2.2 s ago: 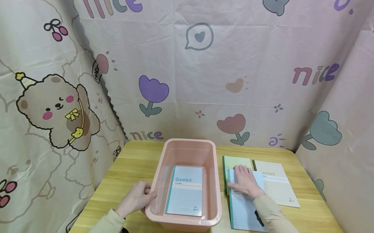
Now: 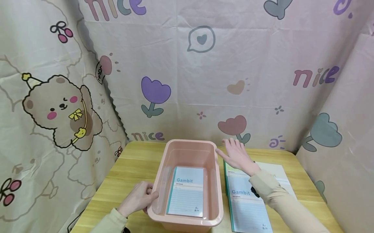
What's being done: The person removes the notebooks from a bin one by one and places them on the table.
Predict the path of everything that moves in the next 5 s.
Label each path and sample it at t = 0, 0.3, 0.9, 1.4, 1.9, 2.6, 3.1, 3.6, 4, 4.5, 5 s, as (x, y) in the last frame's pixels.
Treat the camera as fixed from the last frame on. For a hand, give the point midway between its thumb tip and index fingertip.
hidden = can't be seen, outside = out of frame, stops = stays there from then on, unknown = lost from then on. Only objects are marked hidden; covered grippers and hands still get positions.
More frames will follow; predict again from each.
right hand: (217, 147) (203, 143) (178, 151) (171, 163) (171, 176) (172, 180) (173, 180) (172, 179) (172, 178) (173, 173) (173, 172)

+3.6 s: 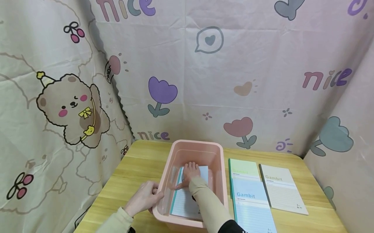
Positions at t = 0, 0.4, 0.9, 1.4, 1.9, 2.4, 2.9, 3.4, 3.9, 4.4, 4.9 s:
light blue Gambit notebook: (191, 190) (191, 190) (191, 189) (193, 188) (195, 183) (195, 176) (197, 167) (205, 153) (241, 157) (278, 180) (298, 203)
right hand: (177, 178) (177, 178) (178, 173) (178, 172) (178, 167) (177, 160) (177, 149) (185, 133) (217, 136) (253, 158) (271, 180)

